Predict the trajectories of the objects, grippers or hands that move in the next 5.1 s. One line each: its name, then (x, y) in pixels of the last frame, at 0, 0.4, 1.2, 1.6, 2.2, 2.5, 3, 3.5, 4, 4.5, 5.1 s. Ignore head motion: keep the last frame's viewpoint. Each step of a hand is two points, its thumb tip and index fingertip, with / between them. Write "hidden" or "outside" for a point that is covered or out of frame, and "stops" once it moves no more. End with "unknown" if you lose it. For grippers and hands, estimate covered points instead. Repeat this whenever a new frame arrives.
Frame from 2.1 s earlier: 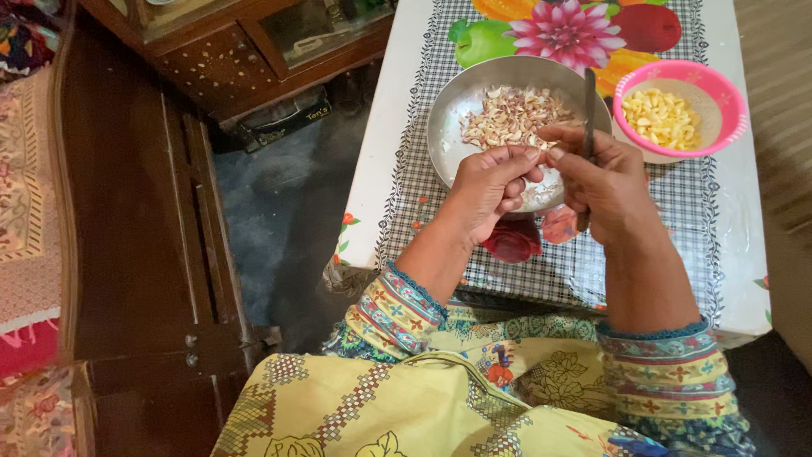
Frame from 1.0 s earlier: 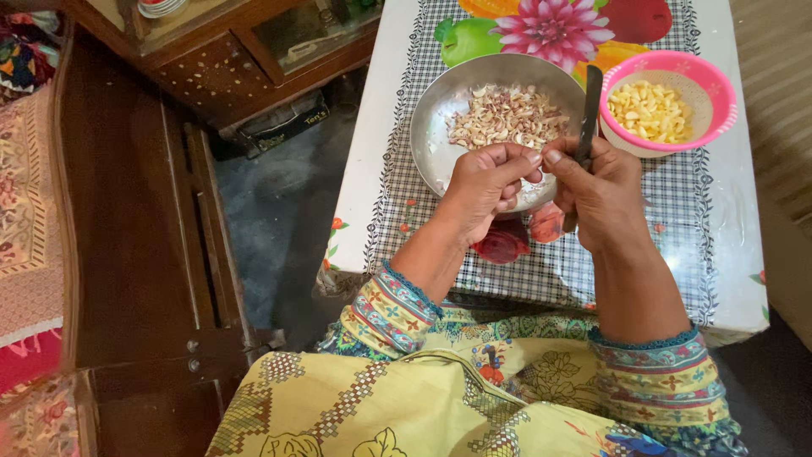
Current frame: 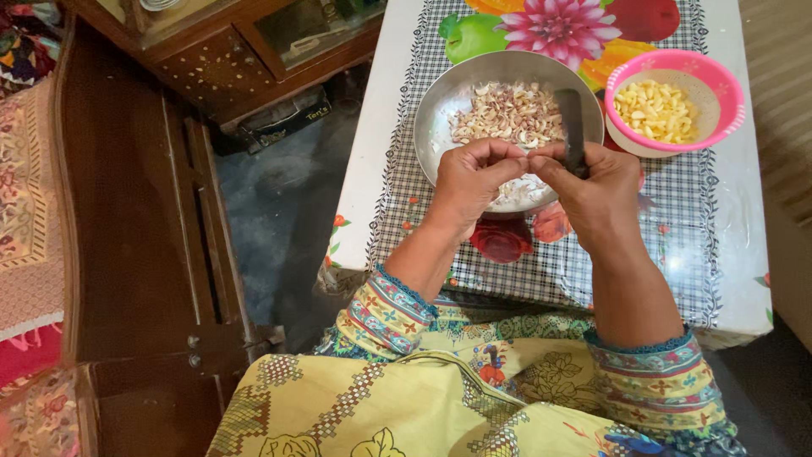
black-bladed knife: (576, 155) (577, 161) (602, 149) (599, 148) (662, 141) (639, 147) (639, 143) (566, 173) (559, 174) (556, 181) (571, 161)
small garlic clove: (527, 159) (525, 157) (509, 144) (543, 154) hidden hidden hidden (506, 177) (535, 167) stops
left hand: (524, 162)/(525, 155) (522, 158)/(524, 153) (512, 144)/(513, 158) (535, 159)/(541, 150) (499, 159)/(500, 159) (458, 248)/(463, 236) (463, 232)/(460, 228) (499, 179)/(505, 187) (523, 166)/(531, 169) (527, 175)/(534, 173) (518, 163)/(530, 177)
right hand: (537, 164)/(538, 155) (533, 167)/(537, 151) (550, 165)/(557, 154) (550, 160)/(558, 151) (611, 150)/(622, 141) (592, 159)/(598, 151) (594, 156)/(601, 144) (541, 190)/(534, 171) (539, 183)/(548, 195) (536, 186)/(545, 200) (566, 171)/(547, 188)

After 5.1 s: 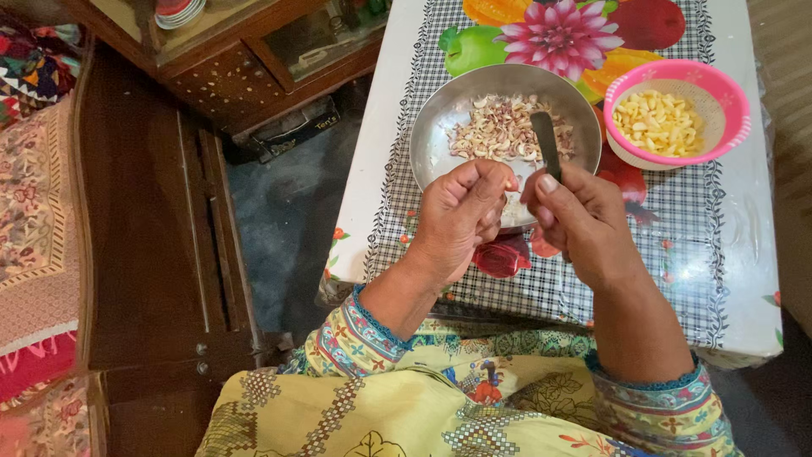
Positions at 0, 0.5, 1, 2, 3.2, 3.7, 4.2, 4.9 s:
black-bladed knife: (553, 170) (558, 173) (532, 188) (573, 166) (732, 116) (725, 117) (703, 120) (552, 153)
small garlic clove: (511, 183) (499, 177) (505, 189) (489, 176) hidden hidden hidden hidden
left hand: (497, 175)/(510, 188) (488, 171)/(501, 184) (500, 184)/(504, 194) (483, 177)/(491, 187) (494, 165)/(492, 164) (487, 185)/(489, 187) (484, 197)/(501, 188) (433, 126)/(489, 122)
right hand: (548, 180)/(531, 198) (524, 181)/(541, 181) (509, 200)/(528, 197) (537, 181)/(548, 171) (700, 133)/(715, 107) (684, 124)/(698, 107) (667, 121)/(674, 117) (531, 163)/(529, 143)

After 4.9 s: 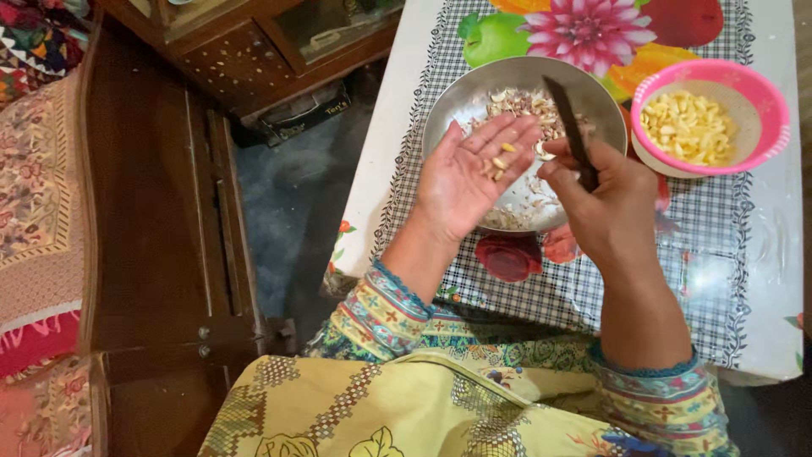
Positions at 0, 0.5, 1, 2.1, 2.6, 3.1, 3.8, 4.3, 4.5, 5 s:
black-bladed knife: (580, 152) (570, 148) (619, 139) (560, 153) (565, 160) (558, 167) (585, 169) (672, 149) (556, 171) (603, 146)
small garlic clove: (507, 147) (530, 152) (555, 157) (541, 152) (495, 147) (456, 144) hidden hidden hidden hidden
small garlic clove: hidden hidden hidden hidden hidden hidden hidden (515, 174) (517, 173) (546, 153)
handful of garlic cloves: (499, 169) (510, 183) hidden hidden hidden hidden hidden (502, 190) (504, 191) hidden
left hand: (456, 119)/(514, 117) (474, 126)/(534, 126) (542, 163)/(544, 151) (530, 152)/(539, 146) (485, 148)/(493, 145) (444, 141)/(447, 139) (505, 164)/(506, 162) (454, 135)/(525, 131) (451, 128)/(526, 123) (526, 166)/(538, 145)
right hand: (557, 162)/(556, 141) (537, 162)/(547, 153) (554, 157)/(572, 145) (548, 161)/(542, 159) (551, 162)/(562, 155) (544, 173)/(561, 157) (557, 165)/(570, 148) (632, 146)/(637, 134) (528, 187)/(549, 170) (564, 154)/(560, 152)

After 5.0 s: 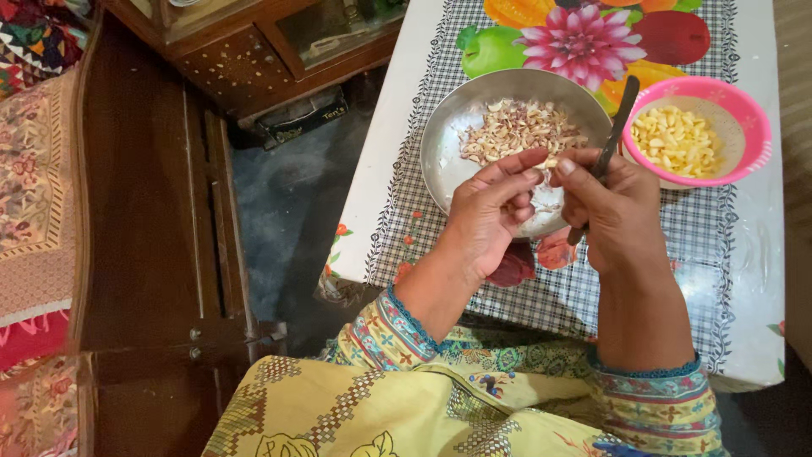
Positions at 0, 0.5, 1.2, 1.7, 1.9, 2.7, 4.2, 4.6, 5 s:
black-bladed knife: (605, 157) (581, 158) (553, 180) (546, 179) (554, 179) (558, 195) (590, 188) (571, 196) (577, 171)
small garlic clove: (549, 163) (540, 164) (537, 188) (530, 187) (543, 189) hidden hidden hidden hidden
left hand: (530, 175)/(541, 155) (532, 172)/(539, 157) (521, 190)/(530, 178) (521, 192)/(528, 179) (526, 194)/(533, 182) (498, 172)/(510, 151) (525, 179)/(528, 178) (515, 183)/(518, 178) (522, 185)/(522, 186)
right hand: (567, 165)/(563, 162) (552, 170)/(548, 166) (543, 190)/(537, 193) (541, 189)/(551, 209) (552, 189)/(544, 206) (534, 200)/(552, 206) (556, 180)/(559, 176) (540, 183)/(545, 177) (548, 178)/(546, 180)

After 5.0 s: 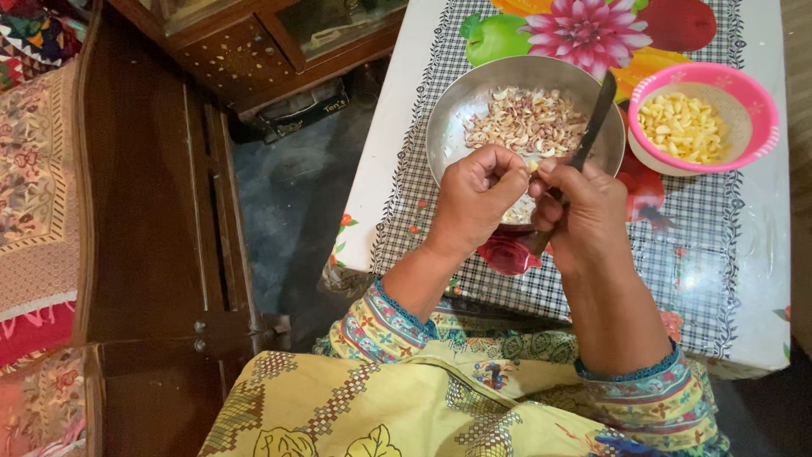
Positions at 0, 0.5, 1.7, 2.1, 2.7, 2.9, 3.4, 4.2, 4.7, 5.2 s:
black-bladed knife: (579, 157) (577, 159) (567, 174) (575, 161) (568, 164) (564, 165) (570, 156) (575, 167) (564, 178) (604, 181)
small garlic clove: (532, 166) (533, 168) (528, 179) (532, 176) (526, 174) (525, 174) (523, 171) (519, 169) (511, 169) (527, 176)
left hand: (523, 172)/(522, 174) (523, 172)/(523, 168) (519, 180)/(517, 182) (525, 178)/(531, 170) (521, 178)/(528, 164) (520, 179)/(525, 167) (517, 177)/(524, 158) (510, 167)/(518, 169) (505, 177)/(510, 187) (487, 155)/(521, 176)
right hand: (549, 166)/(547, 167) (545, 171)/(545, 170) (541, 188)/(538, 182) (545, 178)/(542, 176) (539, 173)/(540, 169) (534, 174)/(537, 168) (543, 171)/(542, 166) (541, 177)/(561, 173) (518, 189)/(526, 165) (534, 187)/(542, 171)

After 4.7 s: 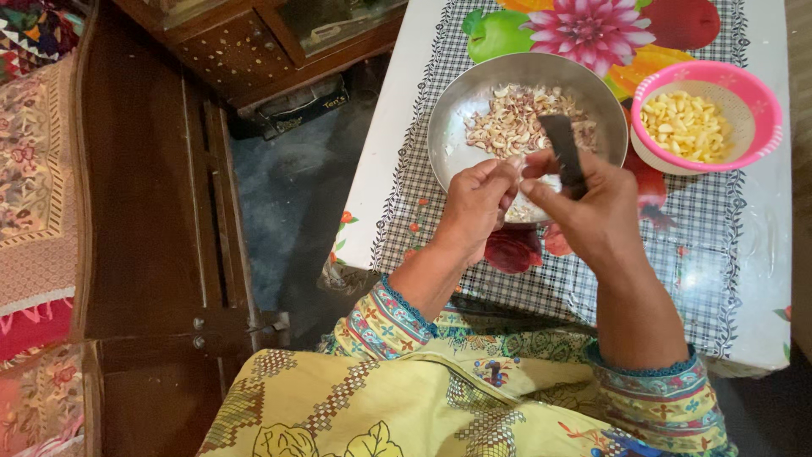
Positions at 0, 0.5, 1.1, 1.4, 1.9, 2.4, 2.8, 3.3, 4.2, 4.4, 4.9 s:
black-bladed knife: (572, 175) (614, 178) (628, 175) (637, 169) (665, 171) (653, 167) (746, 137) (779, 134) (747, 128) (671, 146) (725, 133)
small garlic clove: (518, 165) (535, 173) (544, 178) (544, 174) (554, 174) (555, 165) (665, 135) hidden hidden hidden hidden
left hand: (511, 174)/(516, 184) (495, 151)/(529, 172) (536, 181)/(541, 170) (540, 180)/(542, 161) (546, 182)/(553, 158) (532, 164)/(535, 151) (478, 82)/(496, 85) (525, 131)/(526, 126) (541, 113)/(535, 115) (590, 154)/(587, 156) (545, 114)/(589, 132)
right hand: (526, 186)/(533, 162) (542, 184)/(551, 168) (554, 187)/(567, 180) (559, 178)/(564, 165) (569, 174)/(590, 158) (584, 170)/(586, 155) (686, 135)/(686, 129) (714, 129)/(711, 127) (699, 129)/(707, 115) (623, 149)/(632, 120) (677, 138)/(684, 128)

